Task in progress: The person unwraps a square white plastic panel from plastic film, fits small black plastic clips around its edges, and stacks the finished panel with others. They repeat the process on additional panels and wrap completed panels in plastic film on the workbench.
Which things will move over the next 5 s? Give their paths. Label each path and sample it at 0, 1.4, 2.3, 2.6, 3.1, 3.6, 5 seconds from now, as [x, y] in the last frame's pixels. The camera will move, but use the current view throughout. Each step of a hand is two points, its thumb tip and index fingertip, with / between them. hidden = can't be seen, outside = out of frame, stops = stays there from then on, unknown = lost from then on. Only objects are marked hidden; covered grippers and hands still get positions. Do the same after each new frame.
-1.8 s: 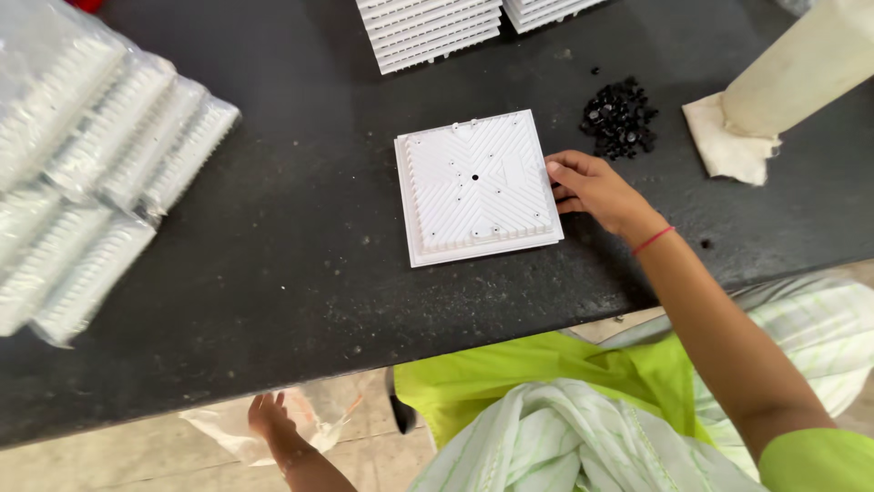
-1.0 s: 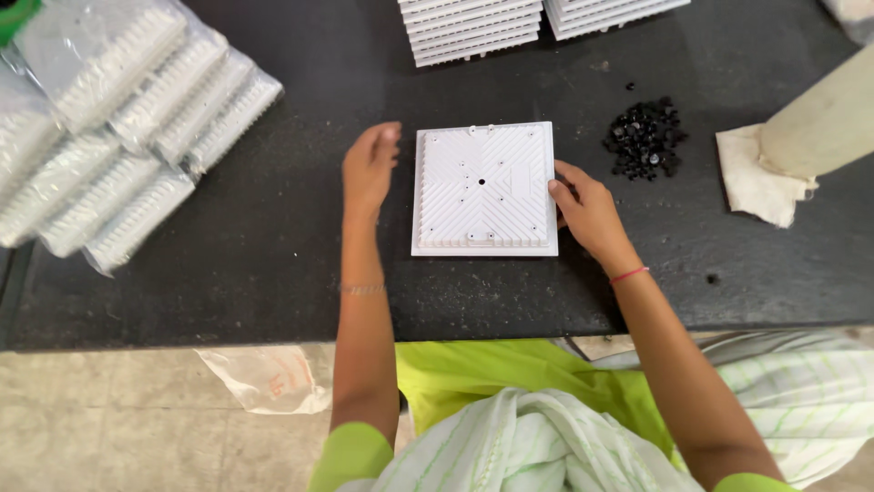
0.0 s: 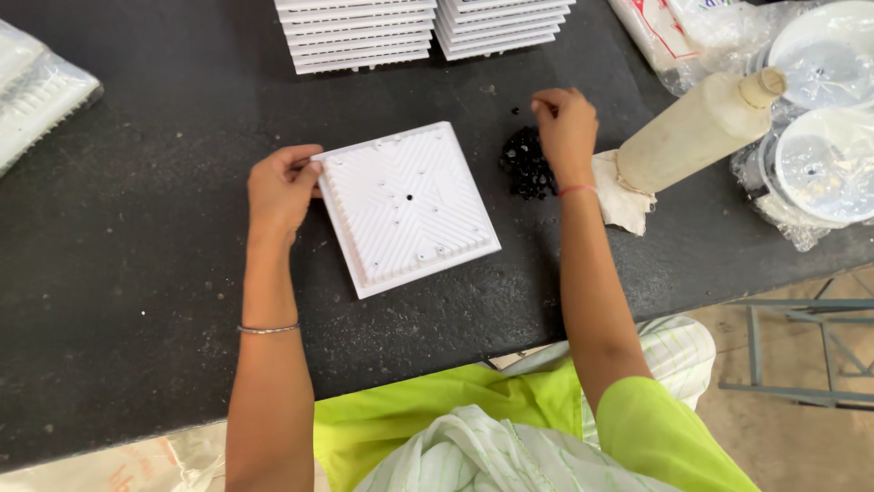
square white ribbed panel: [408, 206] [425, 192] stops
small black plastic plug: hidden [512, 112] [426, 164] [423, 164] [424, 172] [425, 177] hidden
left hand: [317, 165]/[319, 149] [325, 137]/[321, 124] [324, 125]/[318, 115] [324, 124]/[318, 114] [325, 134]/[319, 125] [325, 137]/[318, 129] [372, 164]/[357, 141]
right hand: [536, 102]/[536, 98] [521, 111]/[522, 101] [435, 168]/[419, 156] [433, 169]/[417, 156] [436, 167]/[422, 154] [416, 174]/[414, 134] [401, 190]/[391, 180]

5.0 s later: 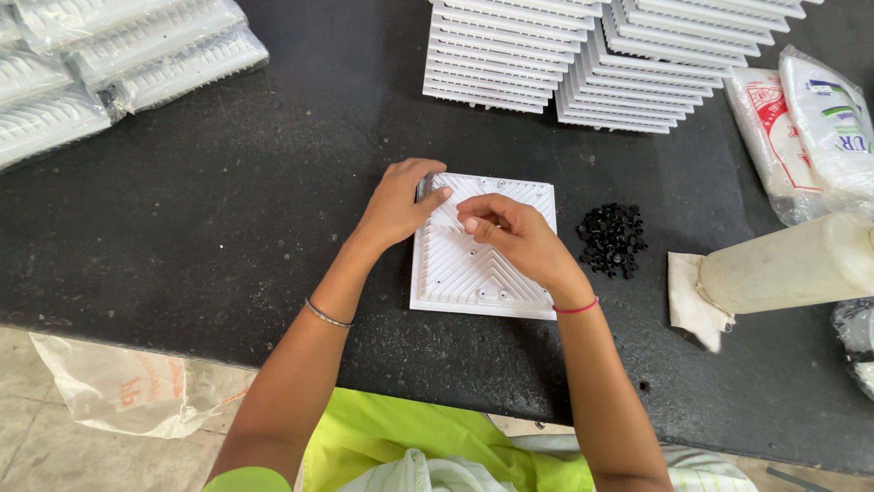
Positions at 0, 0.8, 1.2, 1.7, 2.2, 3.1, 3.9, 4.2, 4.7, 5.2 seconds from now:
square white ribbed panel: [483, 245] [483, 245] [483, 245] [483, 245] [483, 245] [410, 212] [444, 216] [463, 188] [477, 127] [478, 132]
small black plastic plug: hidden hidden hidden [494, 243] [494, 243] [414, 204] [449, 211] [461, 184] [455, 160] hidden
left hand: [447, 194]/[441, 169] [418, 149]/[368, 101] [405, 147]/[366, 107] [403, 160]/[402, 154] [410, 192]/[409, 184] [351, 154]/[343, 162] [391, 167]/[380, 175] [393, 139]/[381, 126] [334, 115]/[355, 95] [336, 118]/[429, 133]
right hand: [466, 225]/[460, 214] [500, 225]/[457, 182] [509, 212]/[449, 198] [555, 184]/[535, 178] [556, 230]/[553, 238] [499, 213]/[486, 212] [514, 224]/[505, 219] [535, 201]/[520, 191] [525, 210]/[530, 186] [518, 213]/[507, 206]

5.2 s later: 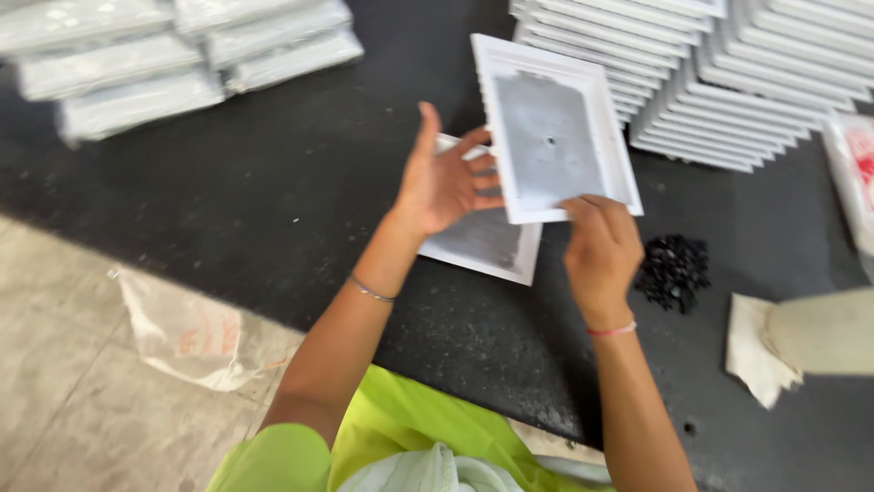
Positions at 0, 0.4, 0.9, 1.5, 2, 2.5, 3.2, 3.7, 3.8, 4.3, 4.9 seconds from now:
square white ribbed panel: [553, 133] [527, 149] [519, 148] [536, 161] [529, 159] [526, 161] stops
left hand: [422, 107]/[501, 132] [456, 118]/[491, 127] [442, 119]/[478, 117] [442, 120]/[496, 120] [432, 119]/[483, 120] [425, 120]/[482, 121] [425, 119]/[478, 113] [429, 124]/[472, 111] [429, 126]/[468, 112] [428, 117]/[476, 110] [423, 117]/[471, 114]
right hand: [579, 215]/[570, 205] [544, 229]/[528, 213] [636, 181]/[639, 157] [607, 196]/[591, 182] [604, 197]/[587, 181] [616, 196]/[593, 178] [613, 196]/[588, 180] [611, 196]/[589, 181] [609, 198]/[588, 182] stops

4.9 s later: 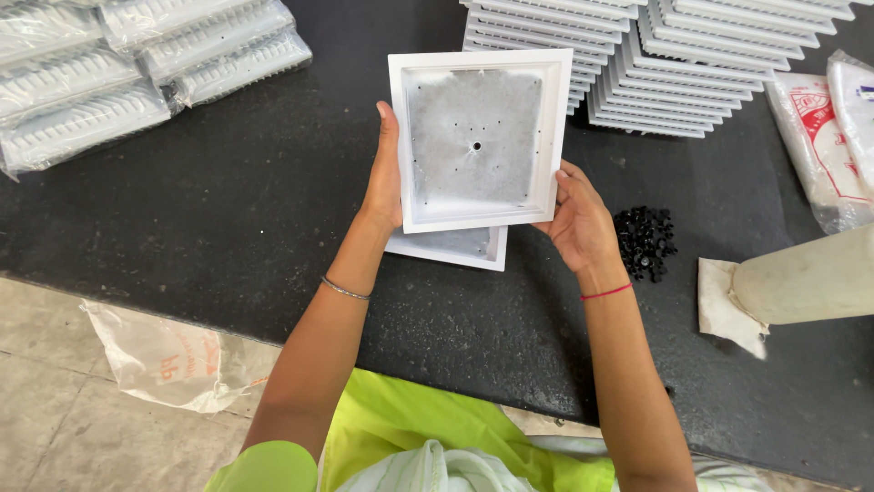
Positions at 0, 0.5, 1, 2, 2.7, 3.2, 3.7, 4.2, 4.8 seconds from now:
square white ribbed panel: [478, 141] [461, 134] [454, 129] outside outside hidden hidden hidden hidden
square white ribbed panel: [448, 243] [448, 243] [448, 243] [448, 243] [448, 243] [448, 243] [448, 243] [448, 243] [466, 169]
left hand: [377, 109]/[427, 103] [365, 103]/[418, 94] [356, 104]/[412, 95] [235, 84]/[300, 66] [217, 80]/[280, 63] [224, 81]/[285, 64] [238, 89]/[289, 84] [345, 143]/[353, 155] [395, 134]/[403, 120]
right hand: [565, 174]/[545, 163] [530, 186]/[545, 152] [471, 218]/[457, 195] outside outside outside [523, 26]/[527, 17] [512, 201]/[503, 196] [533, 218]/[532, 187]

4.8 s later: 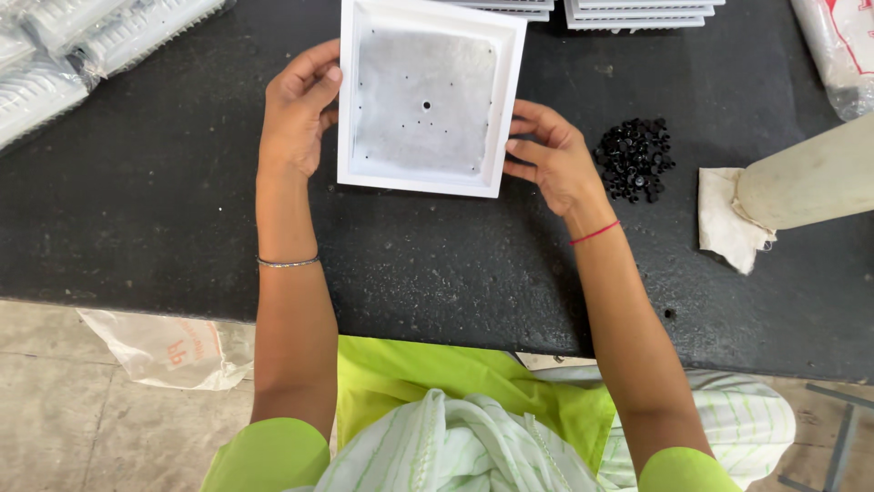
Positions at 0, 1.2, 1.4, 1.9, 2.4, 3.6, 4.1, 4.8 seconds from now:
square white ribbed panel: [427, 98] [463, 85] [470, 85] [466, 86] [464, 94] [466, 84] [467, 89] [507, 82]
left hand: [339, 68]/[346, 50] [371, 73]/[372, 41] [379, 75]/[379, 41] [381, 80]/[381, 44] [380, 78]/[379, 44] [382, 93]/[380, 45] [377, 96]/[381, 51] [395, 87]/[395, 74]
right hand: [511, 145]/[507, 109] [548, 133]/[545, 91] [557, 133]/[554, 90] [554, 131]/[555, 93] [552, 133]/[548, 97] [567, 118]/[569, 95] [559, 122]/[560, 95] [599, 102]/[600, 93]

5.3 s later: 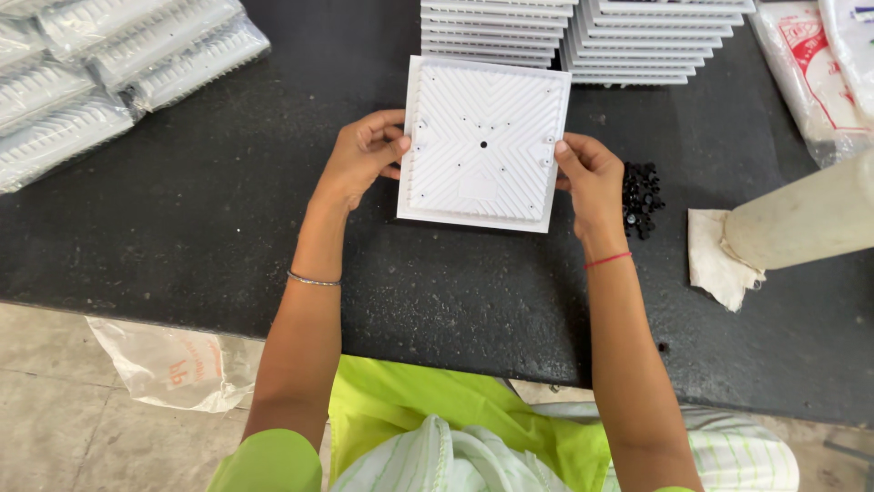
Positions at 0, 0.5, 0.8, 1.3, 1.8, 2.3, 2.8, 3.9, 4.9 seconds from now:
square white ribbed panel: [483, 144] [461, 177] [456, 184] [452, 191] [457, 188] [452, 181] [451, 179] [455, 188] [458, 192]
small black plastic plug: hidden hidden hidden hidden hidden hidden [553, 172] [460, 179] [461, 184]
left hand: [411, 136]/[416, 116] [397, 141]/[401, 144] [397, 146]/[400, 150] [395, 151]/[399, 155] [399, 149]/[401, 154] [390, 146]/[392, 149] [390, 142]/[393, 148] [424, 153]/[408, 153] [428, 157]/[411, 154]
right hand: [560, 144]/[554, 138] [532, 173]/[531, 167] [528, 180]/[528, 177] [680, 169]/[684, 160] [658, 183]/[665, 177] [557, 173]/[560, 166] [560, 171]/[562, 159] [468, 183]/[461, 169] [468, 187]/[462, 178]

